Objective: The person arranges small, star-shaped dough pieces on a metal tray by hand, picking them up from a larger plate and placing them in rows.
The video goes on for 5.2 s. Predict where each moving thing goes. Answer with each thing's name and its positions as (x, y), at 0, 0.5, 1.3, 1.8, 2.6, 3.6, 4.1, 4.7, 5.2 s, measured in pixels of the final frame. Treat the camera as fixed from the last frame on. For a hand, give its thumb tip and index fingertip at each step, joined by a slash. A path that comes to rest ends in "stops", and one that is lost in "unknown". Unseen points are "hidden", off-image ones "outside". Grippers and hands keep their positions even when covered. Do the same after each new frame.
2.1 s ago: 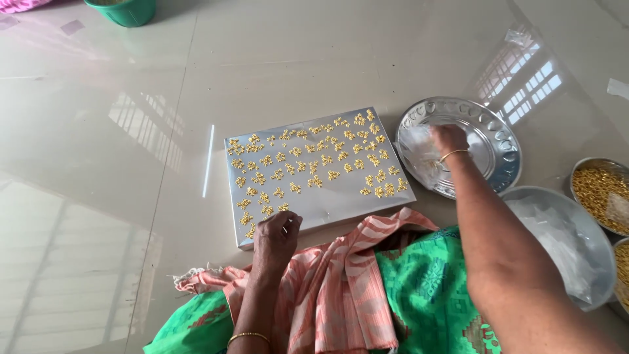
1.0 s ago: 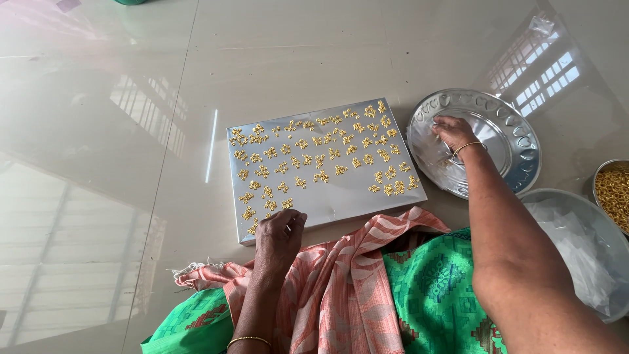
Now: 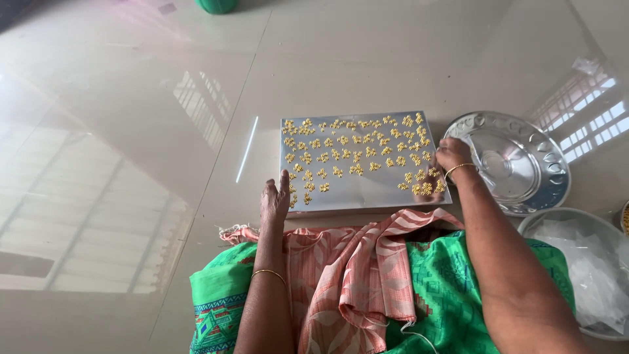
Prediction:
rectangular metal tray: (361, 161) (355, 163) (347, 159) stops
small clear plastic pouch: hidden hidden hidden (561, 243) (406, 192) (348, 191) (340, 195) (344, 203) (349, 205)
left hand: (285, 172)/(272, 182) (285, 171)/(270, 183) (297, 178)/(284, 176) (299, 183)/(295, 183) (344, 202)/(352, 201) (335, 183)/(318, 175) (334, 189)/(327, 194) (340, 194)/(333, 195) (337, 202)/(343, 197)
right hand: (438, 151)/(441, 142) (430, 153)/(431, 147) (535, 232)/(561, 218) (556, 239)/(567, 240) (420, 178)/(418, 178) (357, 192)/(361, 194) (340, 197)/(345, 197) (345, 203)/(352, 201) (349, 197)/(363, 201)

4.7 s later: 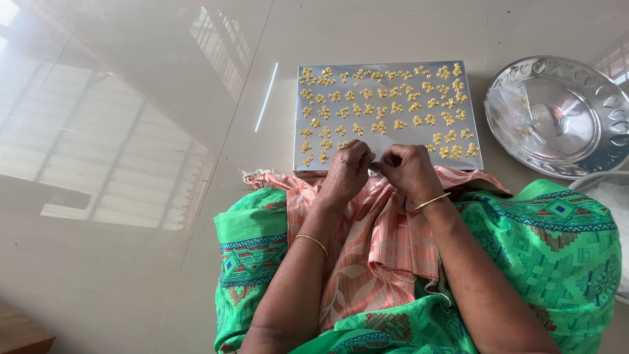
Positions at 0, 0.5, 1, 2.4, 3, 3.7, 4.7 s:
bunch of small gold pieces: (444, 152) (444, 152) (444, 152) (430, 149) (413, 149) (401, 150) (405, 148)
left hand: (372, 155)/(364, 156) (367, 164)/(374, 159) (361, 163)/(371, 156) stops
right hand: (376, 165)/(384, 163) (380, 159)/(394, 164) (400, 198)/(403, 203) (437, 151)/(429, 144) (419, 151)/(413, 141) (408, 145)/(401, 145) (401, 155)/(405, 141)

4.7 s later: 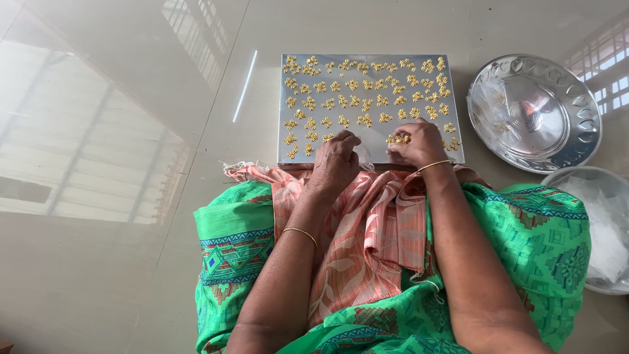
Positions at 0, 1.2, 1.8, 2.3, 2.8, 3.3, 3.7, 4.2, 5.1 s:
small clear plastic pouch: (363, 155) (364, 157) (367, 156) (368, 156) (367, 155) (367, 159) (366, 160) (375, 158) (501, 124)
bunch of small gold pieces: (397, 140) (388, 141) (392, 145) (391, 141) (389, 146) (366, 148) (371, 157) (378, 167) hidden
left hand: (352, 152)/(358, 142) (353, 151)/(359, 143) (350, 155)/(366, 146) (353, 155)/(365, 144) (352, 154)/(363, 145) (358, 156)/(362, 147) (357, 156)/(359, 148) (378, 157)/(372, 149) (362, 149)/(360, 147)
right hand: (392, 147)/(396, 133) (392, 140)/(389, 139) (402, 127)/(400, 126) (387, 148)/(386, 139) (390, 139)/(389, 138) (365, 144)/(363, 142) (373, 140)/(364, 131) (379, 153)/(366, 147) (503, 155)/(487, 134)

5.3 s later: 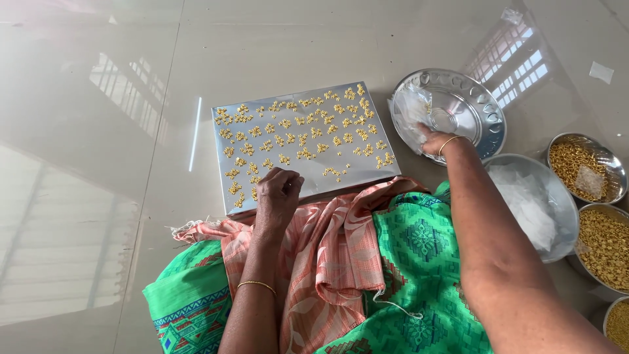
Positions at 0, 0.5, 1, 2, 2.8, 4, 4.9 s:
small clear plastic pouch: hidden hidden (496, 178) (545, 150) (318, 175) (320, 169) (312, 176)
left hand: (301, 179)/(298, 177) (300, 175)/(299, 173) (299, 178)/(298, 176) (301, 178)/(301, 177) (307, 179)/(310, 181) (312, 180)/(307, 167) (307, 180)/(299, 181)
right hand: (424, 148)/(418, 124) (497, 171)/(508, 152) (498, 175)/(505, 167) (548, 141)/(545, 143) (328, 162)/(326, 163) (324, 166)/(329, 175) (311, 177)/(313, 159)

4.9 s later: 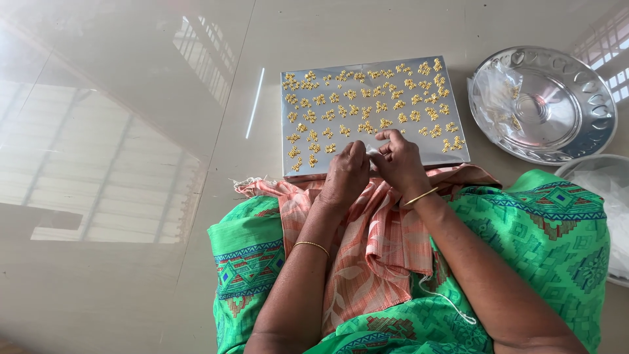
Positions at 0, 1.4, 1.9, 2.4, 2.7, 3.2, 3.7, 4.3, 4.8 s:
bunch of small gold pieces: hidden (384, 147) (384, 152) (380, 154) (382, 155) (378, 152) (370, 154) (371, 172) (372, 170)
left hand: (366, 157)/(359, 156) (354, 159)/(359, 151) (354, 160)/(361, 150) (366, 160)/(362, 155) (366, 162)/(362, 156) (367, 165)/(359, 156) (371, 167)/(359, 158) (358, 155)/(356, 161) (357, 156)/(360, 157)
right hand: (370, 155)/(375, 137) (392, 147)/(384, 136) (385, 150)/(381, 158) (388, 157)/(377, 158) (385, 154)/(382, 152) (375, 145)/(373, 144) (369, 145)/(361, 140) (387, 153)/(379, 152) (379, 142)/(381, 142)

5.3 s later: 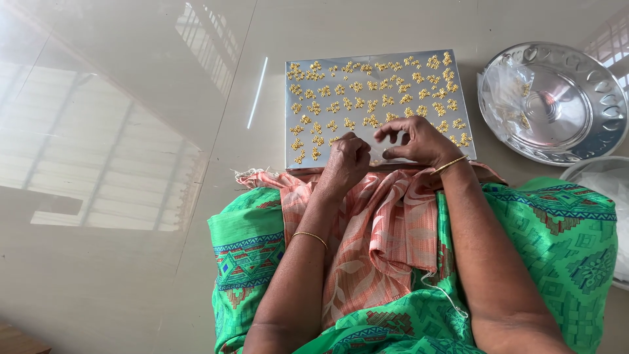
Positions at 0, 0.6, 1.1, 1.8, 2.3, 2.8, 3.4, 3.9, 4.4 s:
small clear plastic pouch: (377, 156) (416, 161) (397, 149) (388, 150) (390, 148) (472, 116) (532, 98) (520, 99) (520, 99)
left hand: (362, 153)/(368, 148) (381, 162)/(372, 160) (370, 150)/(371, 132) (370, 152)/(371, 154) (367, 151)/(373, 153) (370, 150)/(369, 153) (371, 151)/(367, 155) (372, 153)/(367, 156) (372, 147)/(367, 149)
right hand: (384, 156)/(376, 140) (387, 164)/(386, 160) (393, 158)/(390, 154) (391, 135)/(384, 131) (392, 129)/(389, 129) (469, 102)/(468, 99) (511, 128)/(514, 124) (531, 109)/(528, 107) (573, 186)/(594, 166)

